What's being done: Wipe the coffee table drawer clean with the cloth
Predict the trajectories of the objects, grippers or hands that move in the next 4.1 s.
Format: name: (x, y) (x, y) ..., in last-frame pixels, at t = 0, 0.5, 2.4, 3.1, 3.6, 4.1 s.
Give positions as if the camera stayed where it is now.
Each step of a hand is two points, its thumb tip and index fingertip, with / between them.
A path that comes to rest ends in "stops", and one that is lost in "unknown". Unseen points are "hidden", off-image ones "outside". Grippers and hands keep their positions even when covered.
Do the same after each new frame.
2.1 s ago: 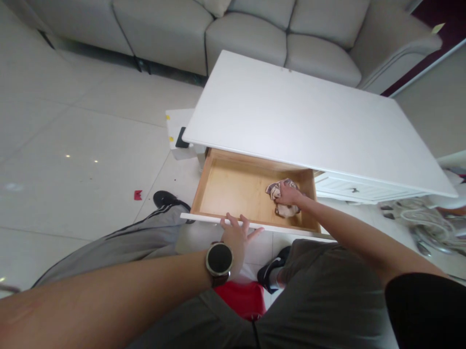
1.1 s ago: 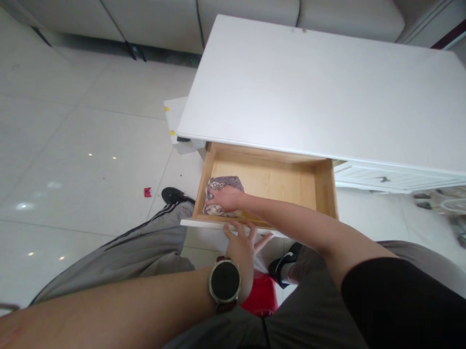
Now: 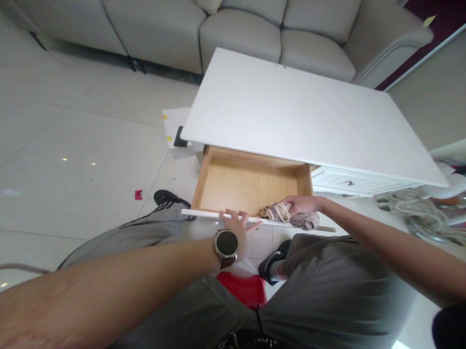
patterned brown and cream cloth: (288, 214) (207, 210) (319, 209) (306, 188) (308, 186) (305, 184)
wooden drawer with white front: (255, 189) (257, 190) (255, 183) (252, 175) (254, 173) (256, 170)
left hand: (241, 226)/(260, 224) (258, 241)/(255, 248) (249, 199)/(255, 201) (201, 177)/(195, 177) (206, 172)/(195, 175) (193, 176)/(190, 177)
right hand: (290, 219)/(280, 216) (209, 213)/(200, 209) (328, 212)/(309, 198) (314, 193)/(308, 182) (309, 193)/(311, 176) (309, 191)/(306, 178)

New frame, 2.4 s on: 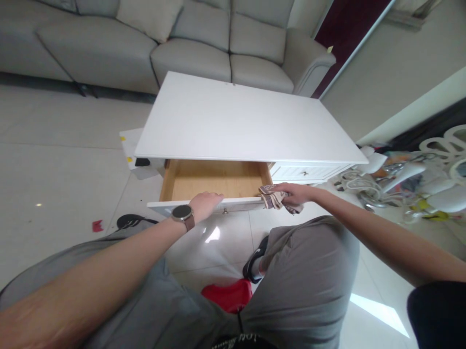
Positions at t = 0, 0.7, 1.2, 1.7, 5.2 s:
patterned brown and cream cloth: (277, 199) (267, 183) (269, 181) (266, 180) (261, 181)
wooden drawer with white front: (217, 187) (216, 181) (216, 178) (218, 176) (221, 177)
left hand: (213, 202)/(220, 204) (162, 191)/(157, 193) (165, 186)/(154, 190) (153, 192)/(151, 194) unknown
right hand: (284, 200)/(269, 192) (274, 186)/(268, 178) (271, 187)/(270, 172) (270, 185)/(266, 175) (266, 182)/(264, 176)

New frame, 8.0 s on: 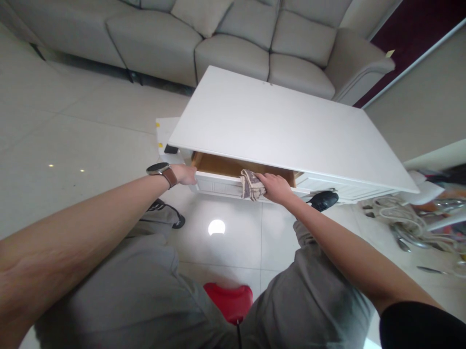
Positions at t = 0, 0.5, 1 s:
patterned brown and cream cloth: (253, 185) (275, 188) (271, 187)
right hand: (264, 189)/(256, 176) (282, 192)/(281, 184) (278, 192)/(277, 183)

